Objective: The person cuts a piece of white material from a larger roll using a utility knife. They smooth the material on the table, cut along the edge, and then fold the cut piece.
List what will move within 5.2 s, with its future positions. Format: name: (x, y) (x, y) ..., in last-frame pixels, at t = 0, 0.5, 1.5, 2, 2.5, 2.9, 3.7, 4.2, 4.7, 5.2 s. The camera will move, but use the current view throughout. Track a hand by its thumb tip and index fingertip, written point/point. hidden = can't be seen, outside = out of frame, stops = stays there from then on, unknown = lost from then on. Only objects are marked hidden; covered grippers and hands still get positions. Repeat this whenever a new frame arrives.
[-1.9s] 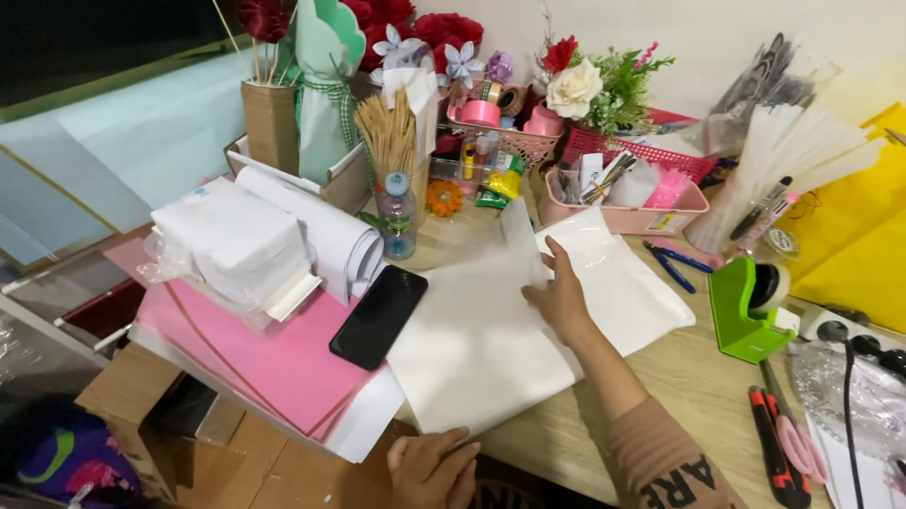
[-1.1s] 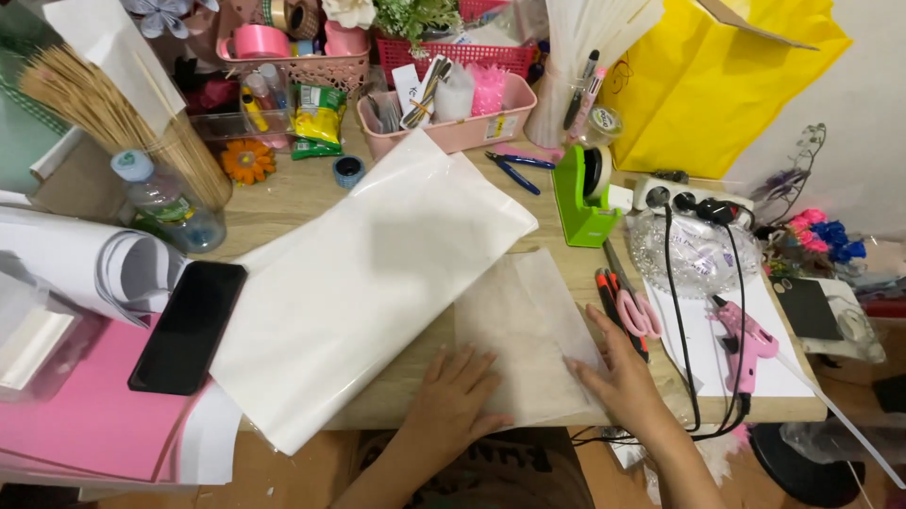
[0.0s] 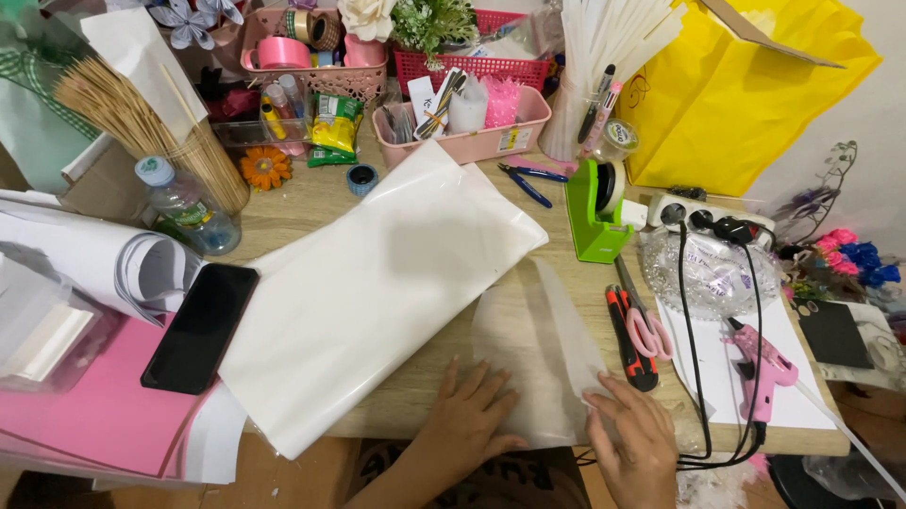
small translucent white sheet: (535, 356) (540, 360) (542, 354) (525, 355) (525, 338) (528, 351) (511, 322) (531, 348) (527, 359) (526, 363)
left hand: (530, 445)/(514, 394) (522, 430)/(520, 385) (515, 413)/(519, 379) (505, 380)/(503, 353) (521, 404)/(522, 358) (507, 389)/(513, 352) (516, 398)/(523, 348) (514, 396)/(531, 358) (520, 412)/(512, 346) (513, 386)/(501, 342)
right hand: (594, 409)/(589, 398) (552, 442)/(590, 379) (582, 416)/(565, 397) (553, 429)/(534, 416) (563, 412)/(556, 366) (555, 394)/(556, 350) (481, 408)/(466, 380) (541, 379)/(563, 384) (545, 395)/(551, 349) (550, 402)/(555, 355)

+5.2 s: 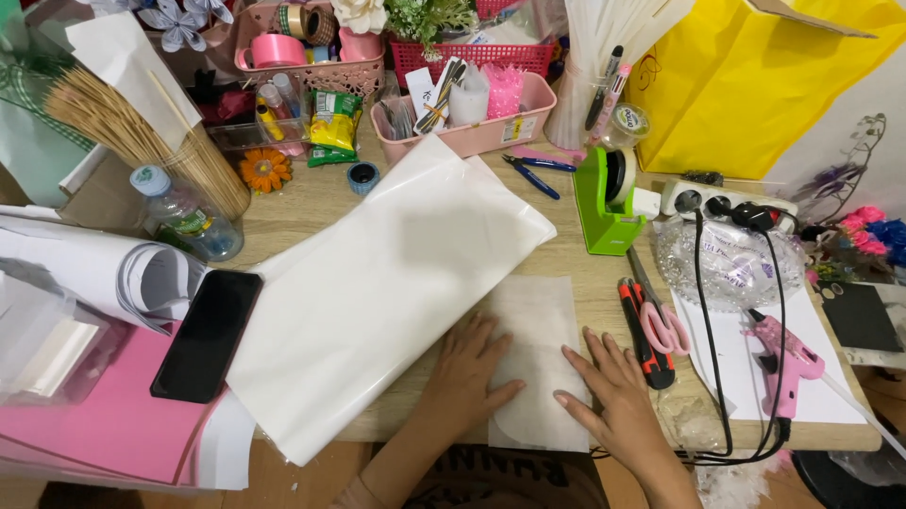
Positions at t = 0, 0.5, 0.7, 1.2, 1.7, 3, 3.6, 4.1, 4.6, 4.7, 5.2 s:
small translucent white sheet: (535, 361) (531, 362) (529, 358) (527, 345) (524, 345) (527, 348) (527, 347) (549, 349) stops
left hand: (522, 384)/(509, 339) (511, 376)/(500, 333) (511, 370)/(500, 329) (508, 358)/(505, 323) (511, 390)/(503, 323) (509, 409)/(505, 328) (507, 426)/(502, 328) (545, 360)/(539, 319) (539, 351)/(534, 309) stops
right hand: (561, 400)/(565, 351) (558, 404)/(561, 352) (557, 400)/(560, 348) (550, 394)/(550, 348) (542, 407)/(548, 347) (545, 416)/(552, 350) (544, 417)/(551, 350) (545, 414)/(552, 348) (547, 413)/(558, 342) (581, 390)/(590, 338) (657, 340)/(652, 324)

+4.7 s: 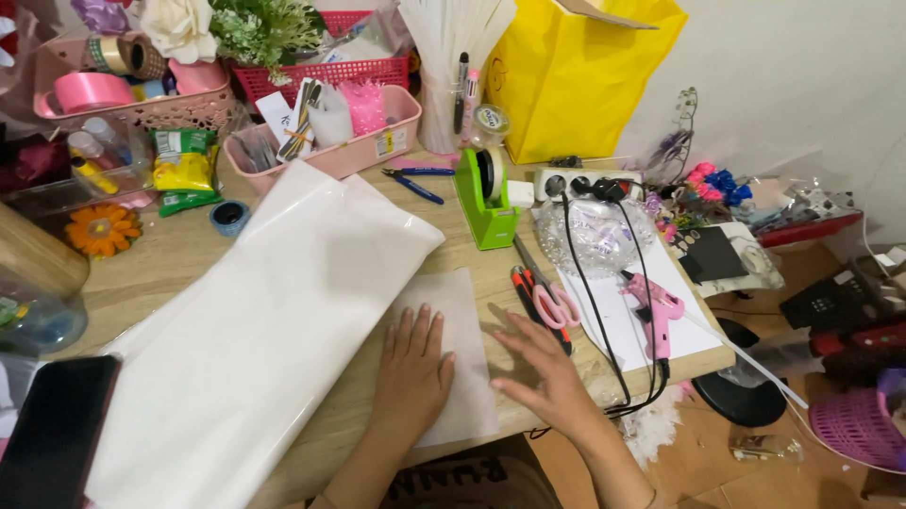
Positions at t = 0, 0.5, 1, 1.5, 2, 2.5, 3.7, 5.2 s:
red and black utility knife: (537, 308) (537, 308) (537, 308) (534, 315) (538, 317) (514, 322) (508, 323) (538, 347)
pink-handled scissors: (545, 291) (549, 287) (557, 282) stops
right hand: (491, 386)/(490, 333) (550, 319)/(542, 305) (572, 318)/(560, 300) (541, 336)/(551, 317) (541, 350)/(532, 310) (515, 353)/(511, 312) (506, 342)/(502, 320) (540, 336)/(533, 325)

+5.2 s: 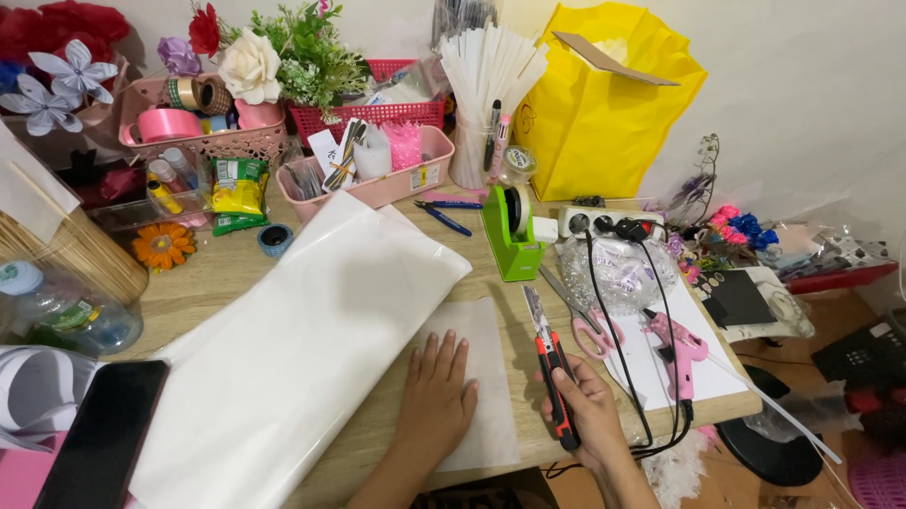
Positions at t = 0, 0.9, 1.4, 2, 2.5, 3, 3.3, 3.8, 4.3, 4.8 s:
red and black utility knife: (555, 382) (571, 394) (585, 413) outside outside outside outside outside (524, 507) outside
left hand: (475, 383)/(464, 343) (473, 385)/(462, 345) (472, 384)/(462, 345) (474, 382)/(461, 344) (493, 396)/(474, 349) (494, 397)/(476, 351) (493, 397)/(475, 351) (491, 397)/(474, 350) (498, 417)/(474, 350) (501, 418)/(475, 348)
right hand: (557, 371)/(550, 360) (575, 371)/(565, 361) (587, 396)/(582, 373) outside outside outside outside/(545, 507) outside/(523, 477) outside/(525, 474) outside/(540, 484)

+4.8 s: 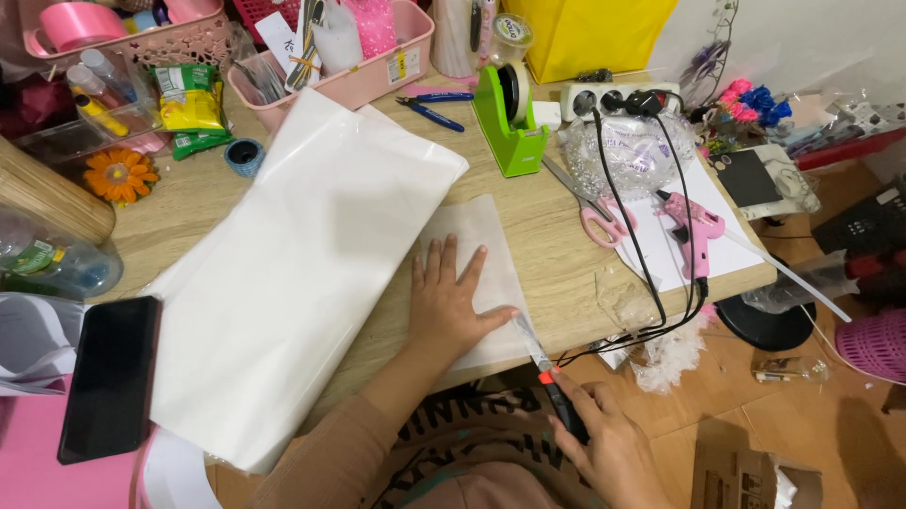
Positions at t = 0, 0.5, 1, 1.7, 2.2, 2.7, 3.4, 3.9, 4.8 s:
red and black utility knife: (561, 400) (560, 391) (558, 376) (563, 356) (567, 355) (570, 354) (554, 332) (579, 346) (551, 319)
left hand: (515, 313)/(482, 248) (519, 320)/(482, 248) (518, 321)/(480, 248) (505, 318)/(482, 249) (527, 333)/(482, 250) stops
right hand: (555, 421)/(557, 371) (557, 412)/(552, 361) (558, 391)/(551, 344) (567, 375)/(556, 334) (574, 373)/(555, 327) (575, 371)/(560, 327) (559, 349)/(542, 309) (583, 363)/(572, 322) (552, 333)/(541, 297)

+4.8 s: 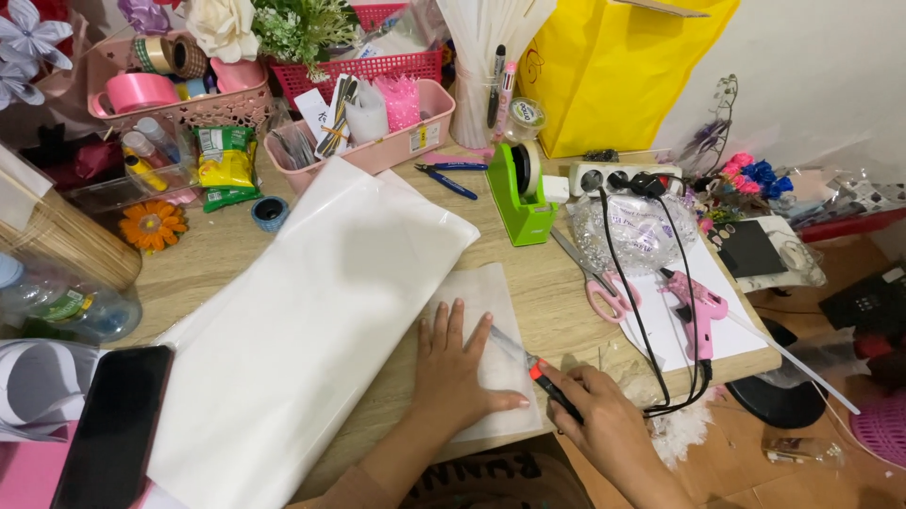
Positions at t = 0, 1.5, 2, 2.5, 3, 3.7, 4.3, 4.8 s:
red and black utility knife: (553, 390) (559, 365) (555, 363) (546, 346) (567, 349) (543, 324) (562, 319) (540, 312)
left hand: (528, 406)/(487, 315) (529, 406)/(485, 315) (530, 404)/(486, 314) (529, 404)/(487, 315) (530, 404)/(487, 314) (528, 405)/(487, 315) (483, 343)/(489, 315) (524, 400)/(487, 312)
right hand: (555, 406)/(544, 367) (562, 380)/(552, 342) (558, 377)/(547, 340) (547, 358)/(536, 321) (566, 363)/(558, 326) (544, 336)/(531, 302) (564, 332)/(551, 298) (542, 328)/(527, 292)

